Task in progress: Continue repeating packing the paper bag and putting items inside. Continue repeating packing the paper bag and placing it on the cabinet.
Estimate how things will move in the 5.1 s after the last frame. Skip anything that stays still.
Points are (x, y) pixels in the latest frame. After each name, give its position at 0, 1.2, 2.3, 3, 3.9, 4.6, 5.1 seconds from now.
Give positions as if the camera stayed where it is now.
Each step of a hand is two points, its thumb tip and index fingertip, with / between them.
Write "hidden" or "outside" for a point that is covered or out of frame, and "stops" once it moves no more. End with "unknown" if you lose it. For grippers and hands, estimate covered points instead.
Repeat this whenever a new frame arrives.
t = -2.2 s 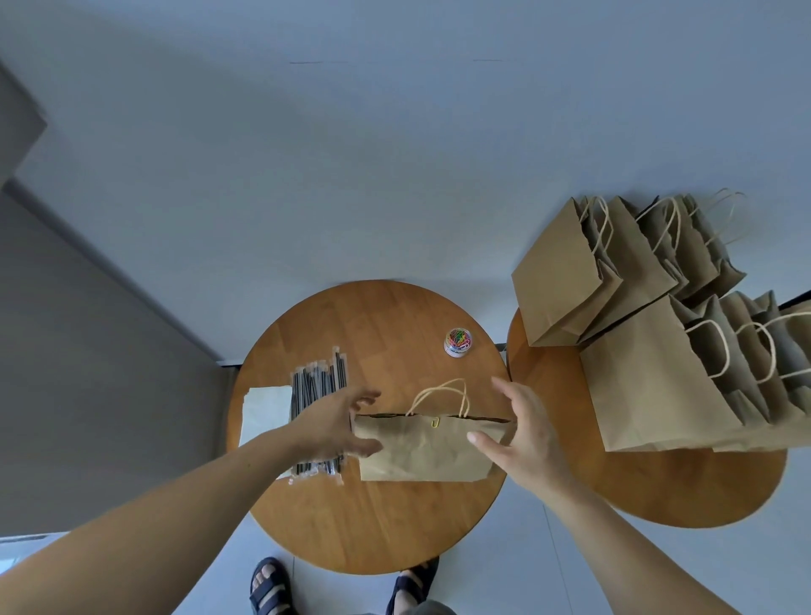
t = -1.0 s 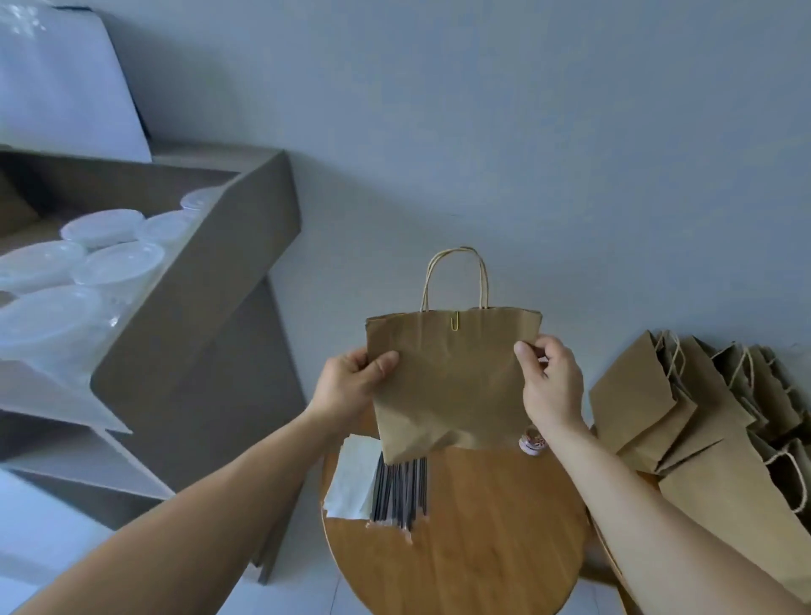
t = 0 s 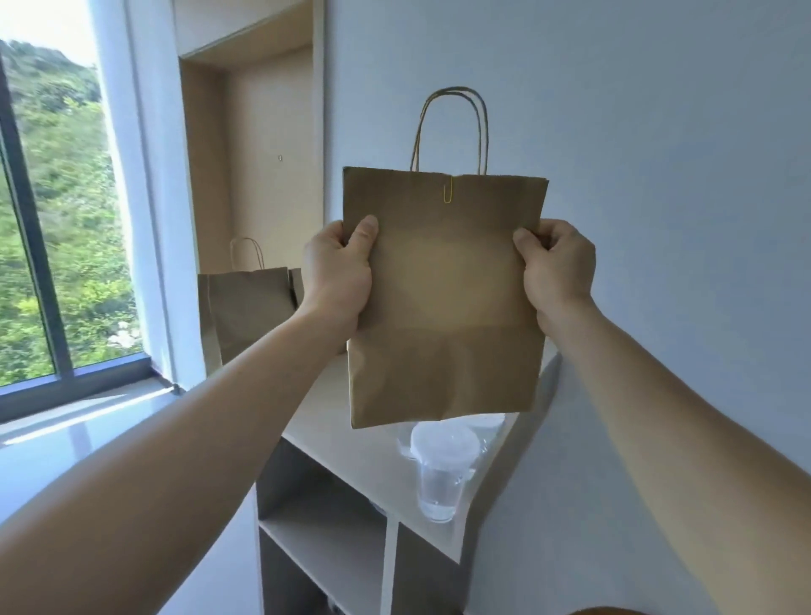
brown paper bag with yellow clip: (445, 295) (337, 335) (364, 337) (345, 323) stops
left hand: (369, 216)/(373, 246) (302, 288)/(288, 303) (324, 297)/(308, 298) (409, 309)/(403, 288) (807, 527)/(793, 488) outside outside
right hand: (521, 229)/(519, 227) (363, 285)/(362, 285) (365, 283)/(378, 281) (421, 306)/(438, 299) outside outside outside

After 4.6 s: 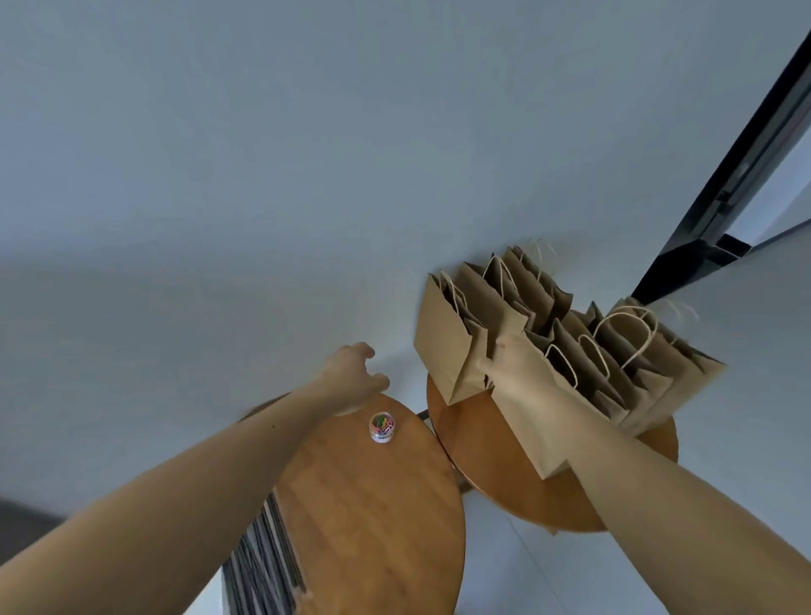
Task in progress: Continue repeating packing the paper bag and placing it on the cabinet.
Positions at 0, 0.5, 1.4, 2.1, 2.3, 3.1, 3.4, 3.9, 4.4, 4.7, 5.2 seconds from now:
brown paper bag: (450, 340) (448, 339) (345, 493) (330, 520) (337, 518) (332, 533) (333, 549) stops
left hand: (381, 376)/(369, 349) (372, 393)/(357, 372) (333, 489)/(312, 466) (335, 528)/(315, 520) (321, 530)/(298, 526) (279, 566)/(271, 566) (311, 571)/(271, 526) (131, 508)/(105, 459) unknown
right hand: (480, 358)/(492, 355) (470, 332)/(477, 335) (367, 486)/(376, 493) (325, 532)/(340, 506) (348, 513)/(351, 517) (364, 507)/(378, 498) (338, 548)/(348, 496) (234, 455)/(234, 414) outside unknown

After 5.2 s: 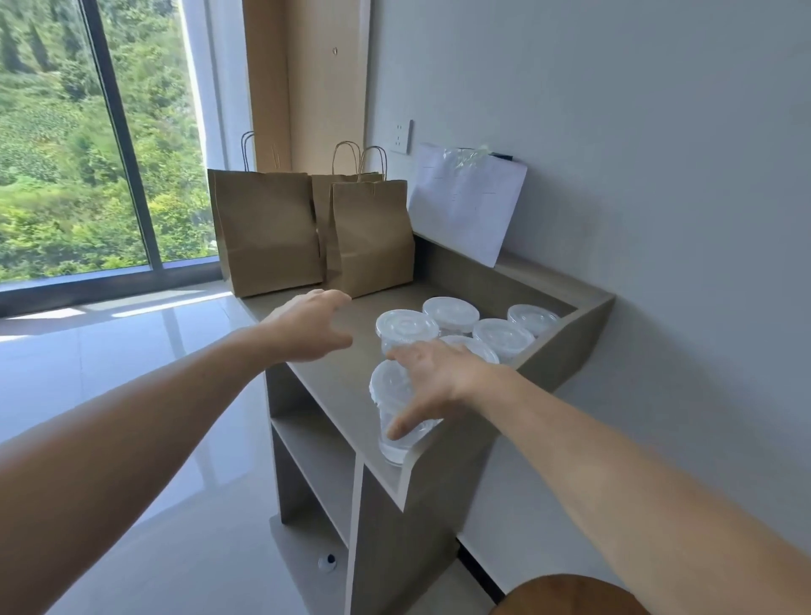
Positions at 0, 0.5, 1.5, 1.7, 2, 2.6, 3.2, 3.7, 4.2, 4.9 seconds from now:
clear lidded plastic cup: (403, 408) (441, 348) outside outside outside outside outside outside outside outside
left hand: (347, 336)/(346, 296) (396, 295)/(396, 257) outside outside outside outside outside outside outside outside
right hand: (385, 431)/(388, 351) (435, 348)/(449, 282) outside outside outside outside outside outside outside outside

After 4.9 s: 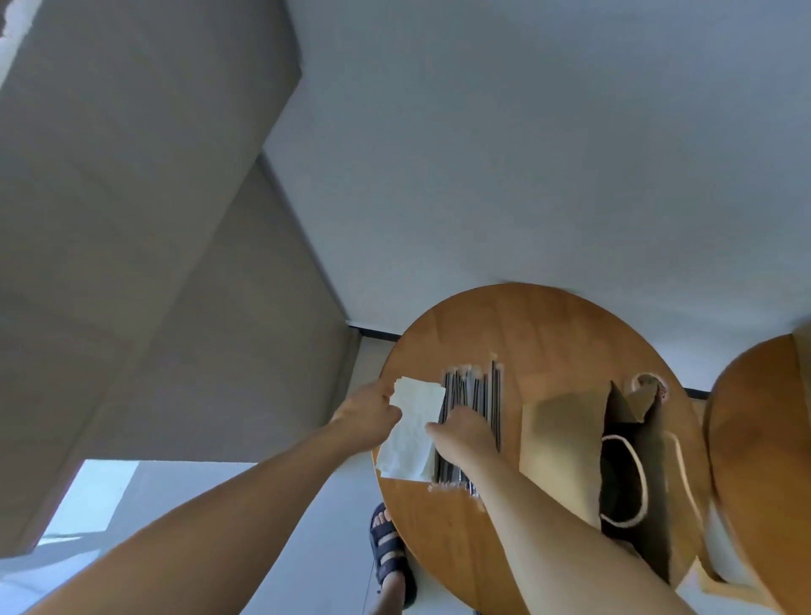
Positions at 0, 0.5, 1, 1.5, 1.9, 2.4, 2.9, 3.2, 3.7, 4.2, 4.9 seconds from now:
brown paper bag: (601, 476) (601, 476) (601, 476) (601, 476) (601, 476) (601, 476) (601, 476) (601, 476) (601, 476) (601, 476) (608, 511)
white paper napkin: (413, 429) (409, 429) (409, 428) (425, 430) (417, 432) (423, 433) (433, 410) (474, 391) (688, 329) outside (638, 429)
wrapped black straw: hidden hidden hidden hidden (485, 427) (488, 431) (456, 400) (478, 402) (675, 326) (801, 312) (616, 417)
left hand: (398, 398)/(394, 401) (379, 420)/(381, 412) (382, 423)/(382, 411) (394, 412)/(389, 406) (409, 412)/(410, 422) (412, 413)/(417, 419) (420, 400)/(428, 407) (479, 384)/(479, 384) (671, 324)/(673, 310) (584, 436)/(594, 381) (569, 468)/(559, 480)
right hand: (436, 431)/(451, 436) (436, 424)/(439, 435) (429, 414)/(435, 424) (436, 419)/(442, 407) (476, 424)/(488, 419) (490, 434)/(496, 432) (453, 426)/(449, 425) (475, 416)/(468, 420) (643, 345)/(653, 314) (757, 318)/(767, 327) (629, 442)/(633, 433)

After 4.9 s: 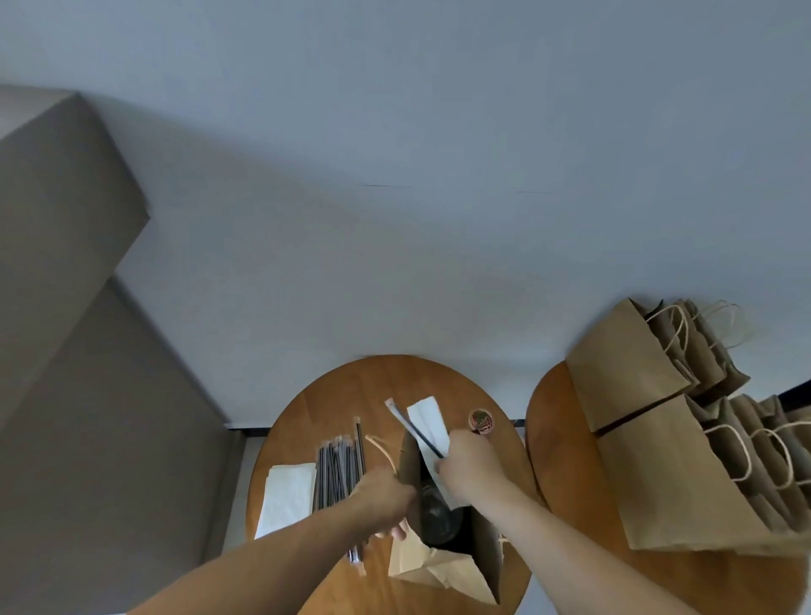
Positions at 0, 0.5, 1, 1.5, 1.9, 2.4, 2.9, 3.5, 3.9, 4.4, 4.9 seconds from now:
brown paper bag: (447, 526) (447, 505) (448, 502) (449, 503) (441, 506) (440, 492) (433, 492) (449, 490) (449, 490) (446, 493) (437, 494)
white paper napkin: (437, 446) (434, 485) (431, 493) (446, 503) (446, 503) hidden hidden hidden hidden hidden hidden
wrapped black straw: (427, 443) (432, 498) (426, 489) (446, 501) (446, 501) hidden hidden hidden hidden hidden hidden
red paper clip: hidden hidden hidden hidden hidden hidden hidden hidden hidden (476, 420) (481, 397)
left hand: (404, 495)/(402, 509) (395, 516)/(404, 523) (401, 511)/(407, 520) (427, 500)/(418, 491) (430, 544)/(430, 480) (473, 510)/(448, 507) (416, 474)/(416, 487) (433, 465)/(433, 464) (431, 468)/(440, 446) (427, 470)/(427, 466) (428, 466)/(415, 475)
right hand: (439, 460)/(442, 453) (430, 509)/(436, 506) (444, 487)/(447, 468) (473, 387)/(467, 391) (504, 421)/(509, 429) (468, 428)/(455, 422) (483, 477)/(450, 446) (481, 422)/(485, 433) (480, 421)/(485, 433) (482, 422)/(475, 417) (480, 396)/(484, 388)

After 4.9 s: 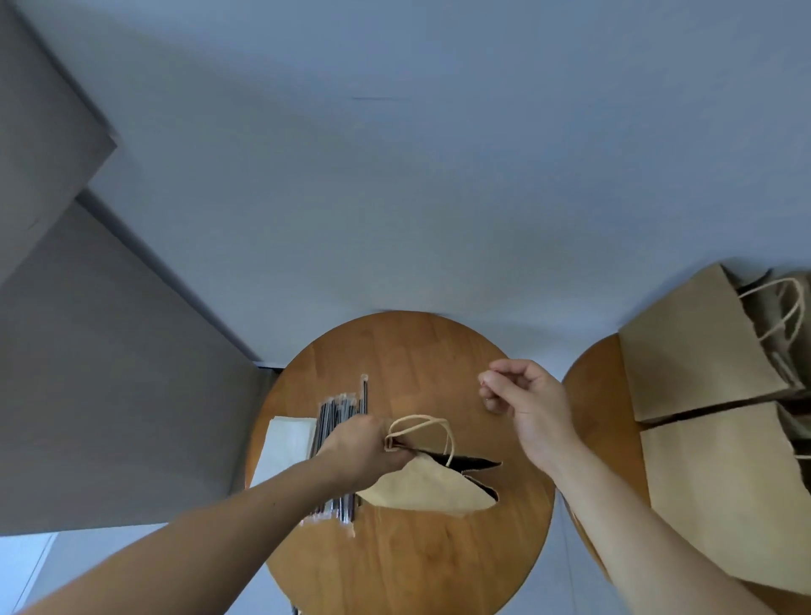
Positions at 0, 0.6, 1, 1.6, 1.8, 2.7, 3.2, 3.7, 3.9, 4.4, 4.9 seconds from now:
brown paper bag: (424, 478) (412, 491) (407, 495) (399, 499) (402, 503) (450, 517) (451, 520) (451, 517) (453, 518) (454, 520) (454, 525)
red paper clip: (484, 379) (464, 410) (440, 429) hidden hidden hidden hidden hidden hidden hidden (471, 492)
left hand: (414, 450)/(394, 459) (411, 460)/(393, 465) (409, 464)/(393, 469) (409, 460)/(403, 463) (427, 457)/(417, 459) (463, 467)/(447, 471) (471, 474)/(463, 471) (476, 468)/(466, 466) (475, 467)/(459, 468) (472, 475)/(461, 477) (461, 483)/(449, 485)
right hand: (483, 379)/(489, 370) (461, 422)/(463, 399) (437, 438)/(427, 421) (428, 475)/(417, 472) (431, 476)/(437, 473) (480, 470)/(469, 454) (479, 481)/(476, 474) (481, 485)/(484, 477) (474, 478)/(476, 464) (464, 483)/(473, 467) (469, 499)/(473, 481)

